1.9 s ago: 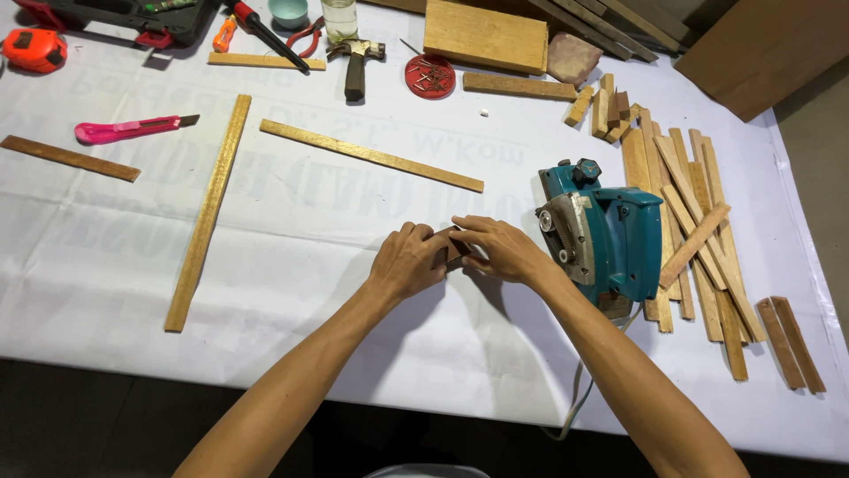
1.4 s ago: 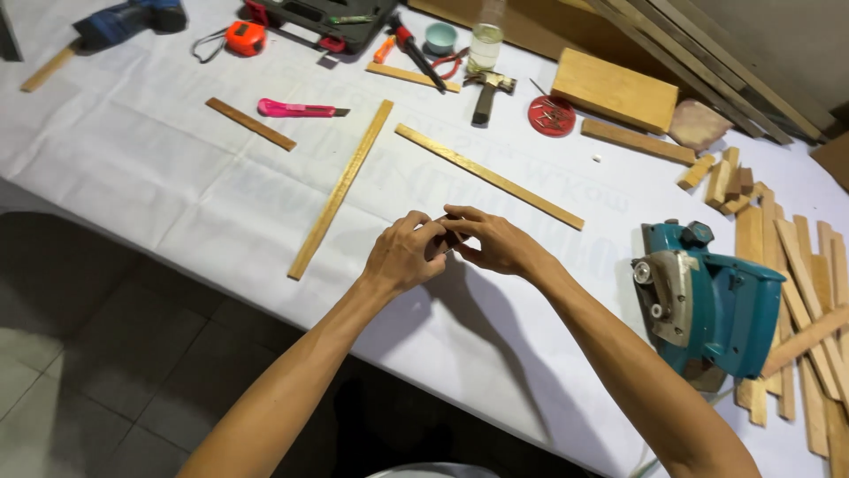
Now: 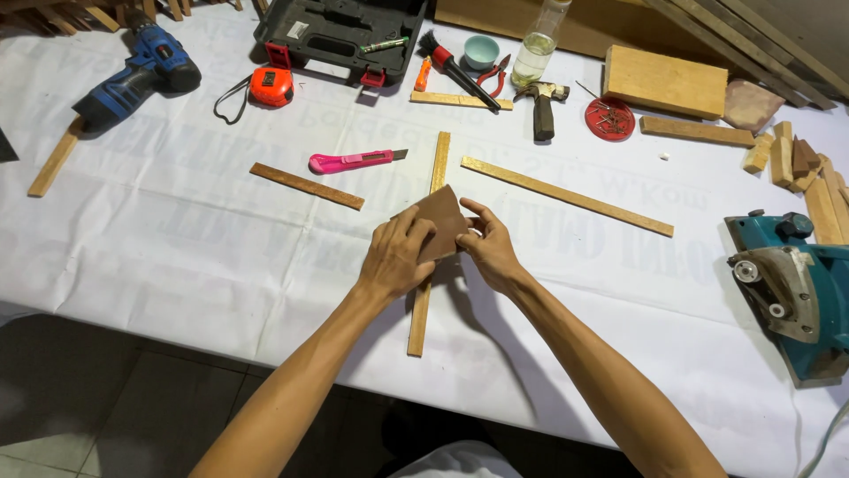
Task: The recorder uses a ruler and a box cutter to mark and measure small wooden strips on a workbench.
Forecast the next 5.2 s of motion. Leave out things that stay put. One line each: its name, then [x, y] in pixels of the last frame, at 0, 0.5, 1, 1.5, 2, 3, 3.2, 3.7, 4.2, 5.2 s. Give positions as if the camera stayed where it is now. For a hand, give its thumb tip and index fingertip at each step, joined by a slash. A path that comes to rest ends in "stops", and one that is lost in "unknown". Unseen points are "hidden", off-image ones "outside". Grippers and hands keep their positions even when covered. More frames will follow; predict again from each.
folded brown sandpaper: [435, 223] [433, 221] [443, 241] [426, 238] [423, 240] [420, 202] [429, 176] [419, 223] [420, 195] [411, 212]
long light wooden strip: [430, 243] [430, 243] [430, 243] [429, 253] [425, 256] [426, 271] [427, 266] [425, 266] [426, 268] [416, 284]
left hand: [431, 266]/[430, 230] [432, 253]/[425, 225] [433, 266]/[434, 215] [435, 266]/[430, 231] [433, 267]/[430, 233] [433, 213]/[430, 194] [438, 185]/[435, 169] [428, 237]/[425, 216] [434, 209]/[431, 188] [414, 219]/[415, 201]
right hand: [459, 238]/[462, 203] [463, 239]/[454, 202] [464, 239]/[460, 222] [434, 266]/[441, 221] [428, 276]/[436, 201] [426, 270]/[448, 183] [426, 270]/[451, 183] [425, 257]/[446, 224] [435, 221]/[440, 194] [422, 253]/[431, 212]

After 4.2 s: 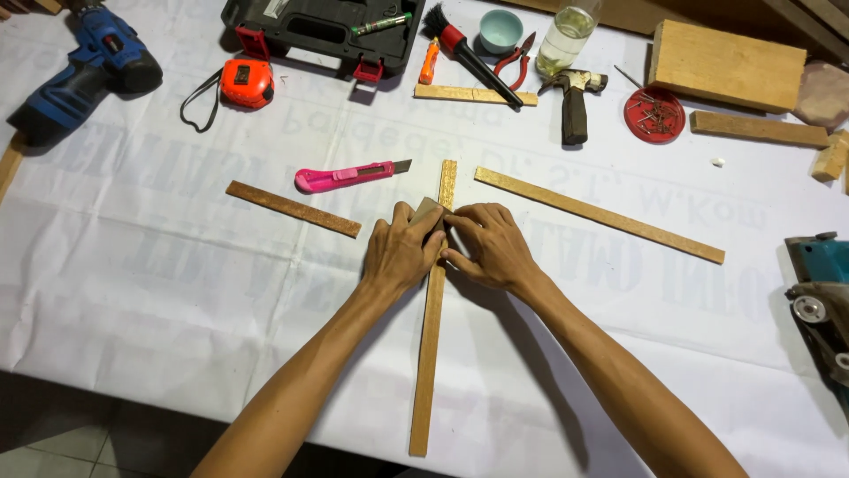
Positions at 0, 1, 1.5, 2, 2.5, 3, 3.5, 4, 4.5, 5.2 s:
folded brown sandpaper: [426, 219] [415, 245] [416, 244] [427, 188] [419, 254] [432, 191] [431, 193] [418, 267] [426, 282] [437, 212]
long light wooden strip: [434, 303] [421, 327] [427, 308] [431, 304] [427, 298] [430, 298] [429, 304] [429, 304] [426, 315] [429, 244]
left hand: [442, 237]/[439, 210] [419, 255]/[419, 230] [435, 265]/[426, 230] [445, 203]/[435, 177] [435, 271]/[430, 242] [443, 211]/[442, 184] [423, 228]/[440, 179] [420, 299]/[427, 239] [440, 316]/[424, 264] [445, 237]/[438, 190]
right hand: [444, 254]/[450, 218] [429, 296]/[440, 244] [426, 309]/[441, 230] [430, 305]/[455, 209] [432, 298]/[450, 203] [438, 249]/[453, 181] [455, 217]/[445, 190] [445, 275]/[431, 256] [450, 301]/[431, 256] [457, 229]/[446, 192]

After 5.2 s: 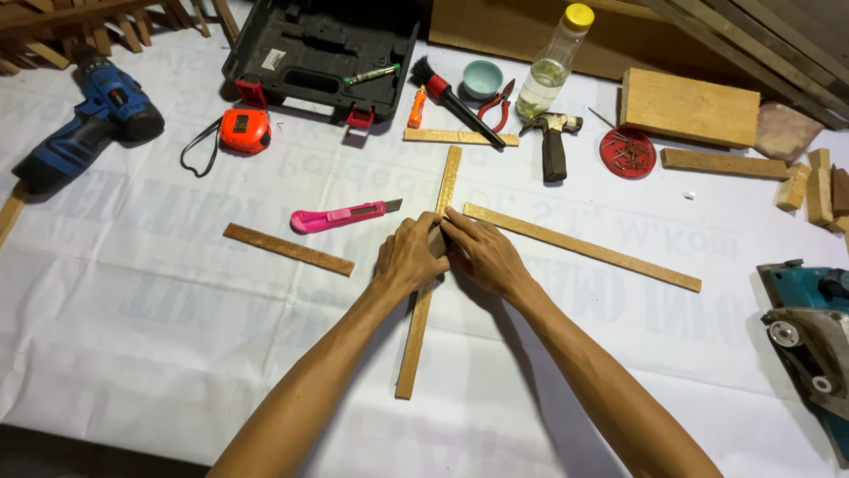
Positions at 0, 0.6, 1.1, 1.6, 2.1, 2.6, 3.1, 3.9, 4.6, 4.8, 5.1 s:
folded brown sandpaper: [436, 240] [437, 267] [445, 241] [455, 163] [450, 186] [440, 279] [448, 235] [459, 164] [443, 289] [448, 279] [454, 229]
left hand: [445, 263]/[437, 219] [428, 278]/[435, 253] [433, 253]/[445, 232] [442, 175]/[457, 150] [434, 199]/[451, 172] [421, 294]/[436, 271] [430, 254]/[445, 227] [440, 181]/[457, 153] [438, 315]/[437, 291] [441, 300]/[442, 276] [444, 247]/[448, 226]
right hand: [455, 256]/[444, 221] [447, 285]/[441, 265] [454, 258]/[451, 241] [466, 178]/[461, 163] [460, 201]/[455, 184] [449, 296]/[443, 280] [456, 253]/[450, 239] [465, 182]/[462, 166] [454, 309]/[448, 292] [461, 295]/[451, 280] [463, 251]/[456, 231]

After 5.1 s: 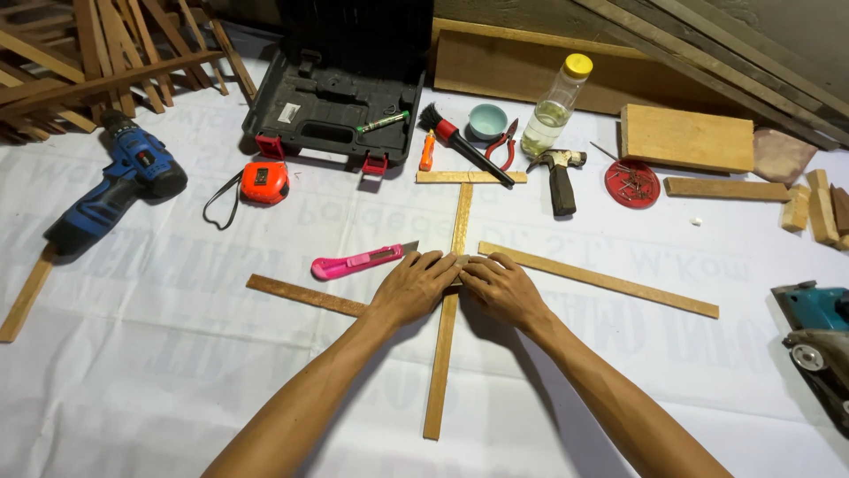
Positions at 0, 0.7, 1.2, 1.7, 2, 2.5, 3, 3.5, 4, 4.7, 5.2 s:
folded brown sandpaper: [459, 271] [458, 207] [458, 280] [455, 322] [457, 282] [458, 206] [451, 201] [471, 290] [598, 355] [634, 341] [644, 341]
left hand: [451, 290]/[453, 269] [444, 214]/[455, 192] [452, 304]/[457, 273] [446, 355]/[451, 326] [450, 303]/[453, 281] [443, 211]/[456, 190] [436, 210]/[456, 190] [453, 321]/[452, 303] [592, 405]/[593, 385] [637, 378]/[648, 363] [644, 405]/[654, 359]
right hand: [469, 291]/[461, 273] [468, 216]/[460, 202] [473, 302]/[462, 285] [468, 349]/[459, 334] [471, 303]/[462, 288] [470, 216]/[462, 203] [475, 220]/[465, 194] [492, 320]/[489, 300] [624, 395]/[629, 384] [672, 374]/[671, 366] [672, 376]/[687, 370]

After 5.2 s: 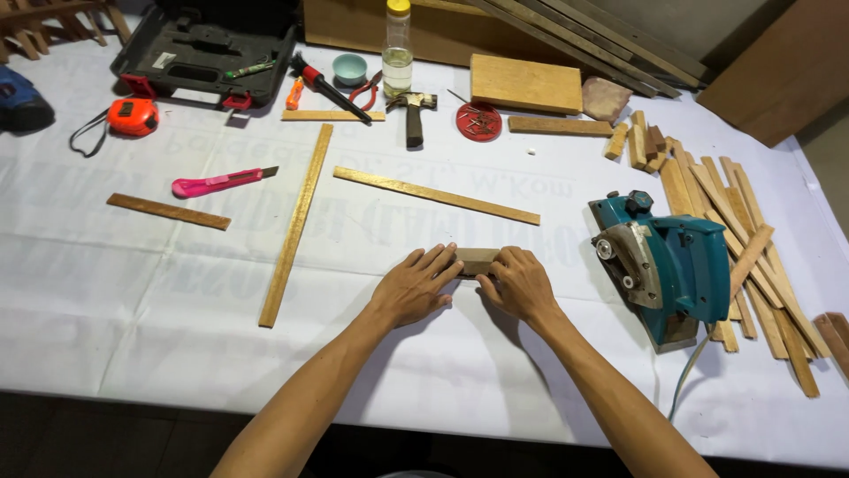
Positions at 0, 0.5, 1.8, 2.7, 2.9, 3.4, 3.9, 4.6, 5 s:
long light wooden strip: [297, 223] [297, 223] [294, 156] [111, 235] [24, 244] [6, 193] [27, 184] [17, 178] [29, 179]
left hand: [451, 300]/[458, 261] [311, 272]/[306, 251] [266, 155]/[275, 164] [103, 238]/[109, 245] [20, 248]/[15, 243] [4, 209]/outside [26, 188]/[19, 171] [18, 201]/outside [0, 192]/[6, 180]
right hand: [481, 280]/[496, 276] [353, 254]/[345, 236] [307, 158]/[287, 135] [116, 208]/[92, 199] [57, 226]/[17, 211] [30, 215]/outside [37, 194]/[31, 159] [41, 190]/[37, 152] [52, 190]/[37, 154]

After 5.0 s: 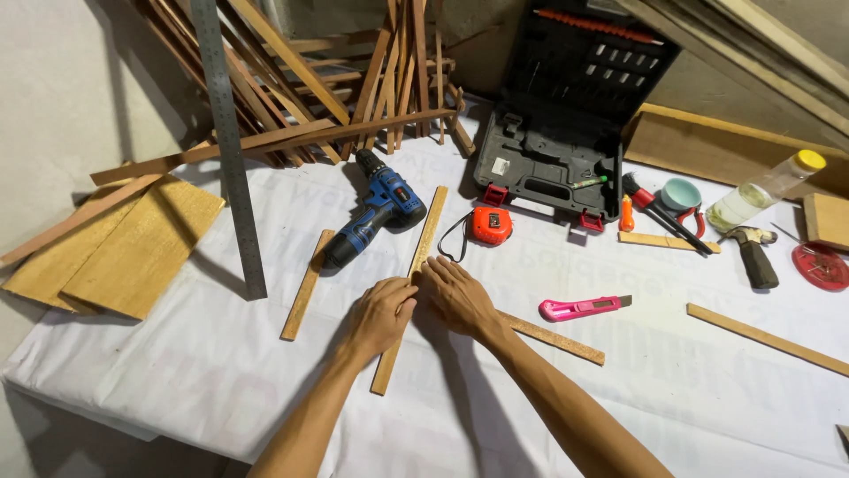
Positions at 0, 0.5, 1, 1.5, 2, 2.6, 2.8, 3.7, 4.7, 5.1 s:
long light wooden strip: [785, 347] [785, 347] [785, 347] [785, 347] [768, 355] [818, 337] [815, 330] [665, 311] [650, 381] [649, 382]
left hand: [412, 302]/[412, 289] [507, 320]/[494, 321] [681, 434]/[671, 422] [763, 418]/[753, 400] [751, 348]/[753, 340] [825, 350]/[803, 332] [819, 352]/[795, 335] [678, 358]/[668, 374] [695, 427]/[667, 398] [674, 410]/[660, 381]
right hand: [433, 298]/[428, 263] [585, 339]/[580, 324] [779, 470]/[783, 449] [843, 428]/outside [838, 380]/[834, 364] outside outside [726, 289]/[731, 262] [673, 361]/[683, 347] [683, 362]/[687, 339]

